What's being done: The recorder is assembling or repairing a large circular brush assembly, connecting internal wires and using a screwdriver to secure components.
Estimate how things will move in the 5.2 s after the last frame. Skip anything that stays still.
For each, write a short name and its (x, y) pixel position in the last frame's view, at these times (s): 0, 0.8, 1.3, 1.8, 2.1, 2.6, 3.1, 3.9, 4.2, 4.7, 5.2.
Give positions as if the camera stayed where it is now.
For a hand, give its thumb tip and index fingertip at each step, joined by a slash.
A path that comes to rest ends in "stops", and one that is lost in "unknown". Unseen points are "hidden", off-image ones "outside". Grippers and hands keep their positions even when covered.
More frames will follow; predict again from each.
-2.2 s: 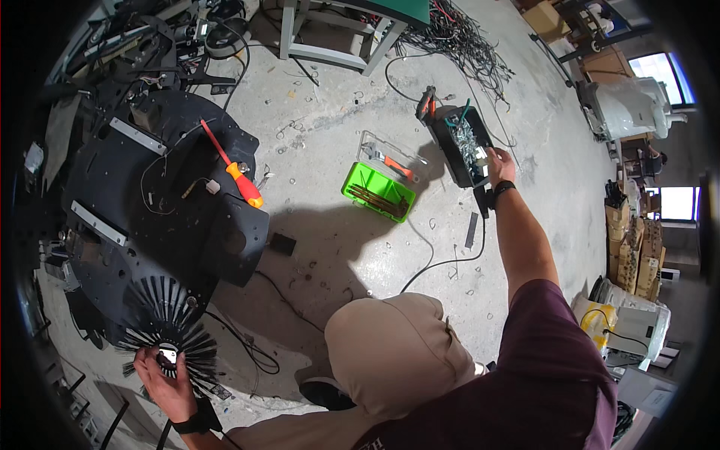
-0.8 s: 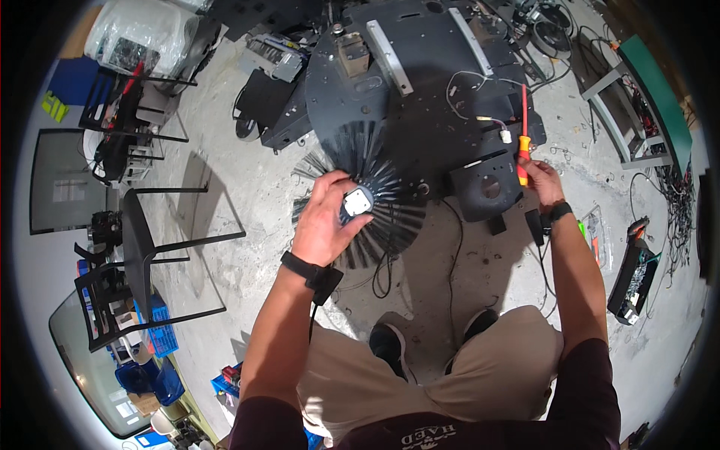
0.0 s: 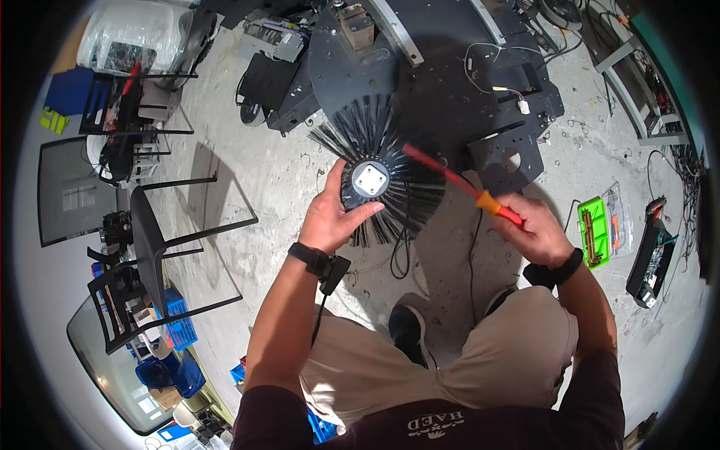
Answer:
red and yellow screwdriver: (481, 199) (469, 220) (445, 231) (486, 180) (433, 225) (417, 214) (401, 199) (413, 221) (412, 213) (408, 200) (408, 189)
left hand: (381, 208)/(338, 163) (378, 200)/(359, 164) (379, 200)/(348, 161) (342, 182)/(304, 156) (344, 194)/(338, 187) (342, 201)/(345, 201) (334, 201)/(338, 205) (324, 190)/(328, 189) (331, 202)/(336, 199) stops
right hand: (498, 228)/(494, 207) (488, 238)/(477, 213) (455, 248)/(452, 233) (492, 202)/(485, 194) (443, 237)/(437, 229) (421, 228)/(419, 214) (411, 223)/(413, 210) (417, 232)/(420, 232) (413, 231)/(413, 231) (410, 225)/(409, 219) (411, 224)/(409, 222)

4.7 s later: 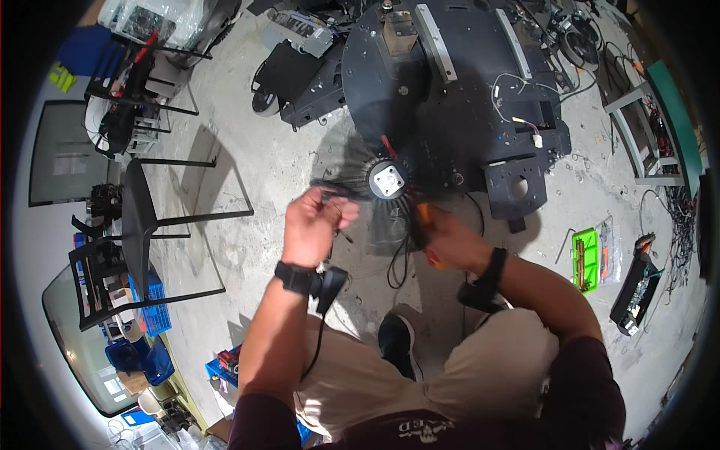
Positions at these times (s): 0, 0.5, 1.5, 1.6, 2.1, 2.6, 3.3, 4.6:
round black bristle brush with metal hub: (388, 180) (381, 175) (400, 162) (408, 159) (435, 146) (444, 144) (438, 151) (345, 178)
red and yellow screwdriver: (422, 208) (429, 198) (515, 143) (495, 143) (440, 145) (469, 160) (565, 181) (516, 283)
left hand: (338, 196)/(342, 197) (340, 198)/(343, 197) (314, 137)/(369, 152) (327, 140)/(376, 155) (377, 153)/(399, 161) (394, 155)/(410, 157) (385, 162)/(406, 164) (327, 180)/(357, 186)
right hand: (415, 234)/(413, 229) (417, 234)/(415, 231) (503, 176)/(501, 160) (489, 177)/(488, 162) (464, 164)/(472, 154) (526, 185)/(517, 148) (602, 201)/(595, 177) (591, 254)/(595, 260)

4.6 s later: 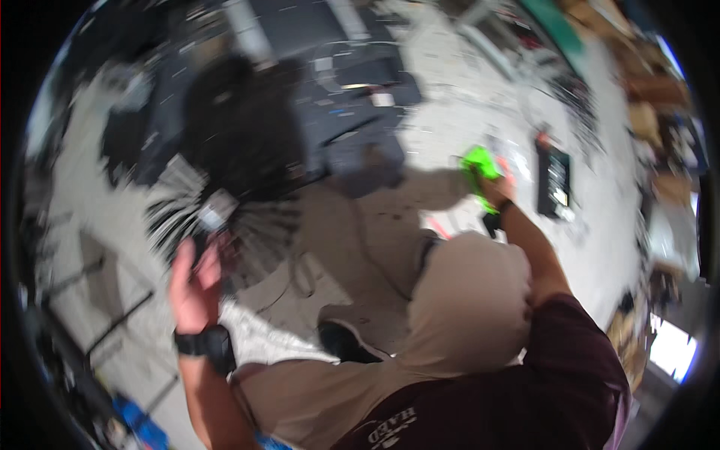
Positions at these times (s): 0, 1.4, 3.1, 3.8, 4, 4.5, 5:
round black bristle brush with metal hub: (216, 210) (208, 197) (209, 209) (206, 204) (206, 204) (231, 199) (246, 187)
thin copper-colored hex key: hidden (382, 177) (268, 219) (262, 216) (261, 216) (279, 208) (284, 201)
left hand: (199, 222)/(233, 211) (184, 225)/(195, 211) (215, 222)/(206, 211) (217, 216)/(206, 205) (216, 216)/(206, 206) (226, 238)/(198, 231) (316, 222)/(335, 220)
right hand: (504, 173)/(511, 176) (390, 184)/(376, 175) (300, 226)/(291, 226) (288, 223)/(281, 227) (284, 228)/(276, 230) (303, 219)/(307, 212) (310, 210)/(308, 204)

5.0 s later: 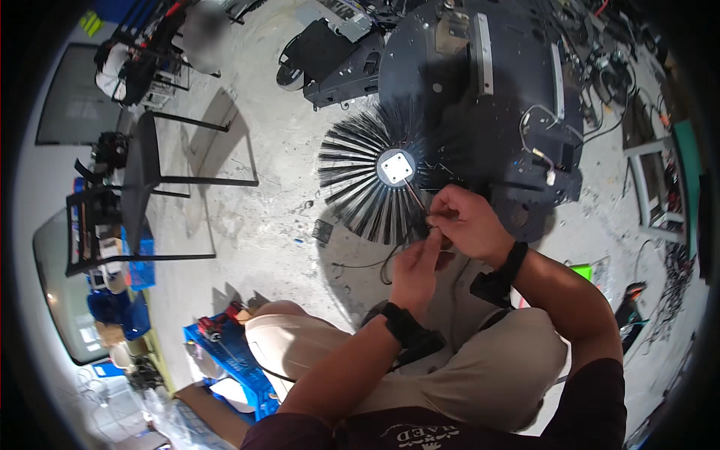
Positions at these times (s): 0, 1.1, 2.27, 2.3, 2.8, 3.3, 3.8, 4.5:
round black bristle brush with metal hub: (396, 168) (416, 162) (394, 170) (393, 170) (394, 165) (394, 166) (385, 167) (374, 164)
thin copper-colored hex key: (419, 199) (425, 199) hidden hidden hidden (419, 177) (436, 166) (426, 156)
left hand: (434, 232)/(445, 240) (422, 232)/(434, 230) (389, 188)/(391, 157) (387, 187)/(388, 156) (390, 182)/(389, 148) (392, 184)/(389, 152) (386, 185)/(382, 152) (379, 183)/(374, 153)
right hand: (434, 220)/(436, 214) (429, 217)/(426, 213) (452, 210)/(448, 202) (456, 209)/(452, 201) (483, 197)/(479, 186) (427, 179)/(426, 175) (427, 177)/(422, 171) (424, 175)/(417, 172)

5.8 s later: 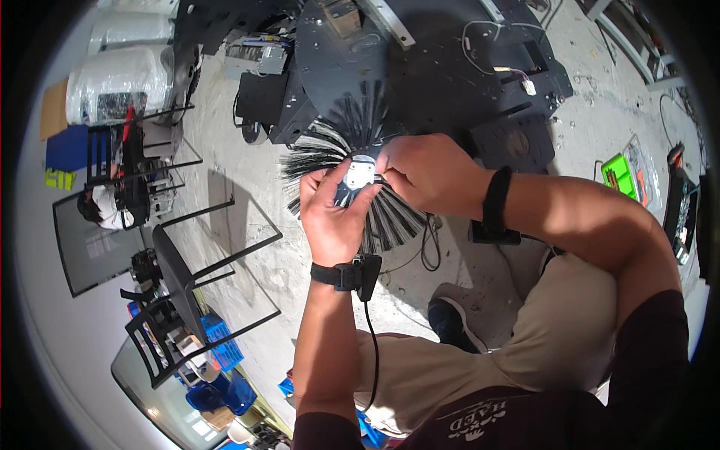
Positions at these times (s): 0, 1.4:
round black bristle brush with metal hub: (360, 174) (399, 154)
left hand: (376, 190)/(350, 162) (393, 172)/(378, 151)
right hand: (391, 169)/(394, 170) (425, 165)/(431, 197)

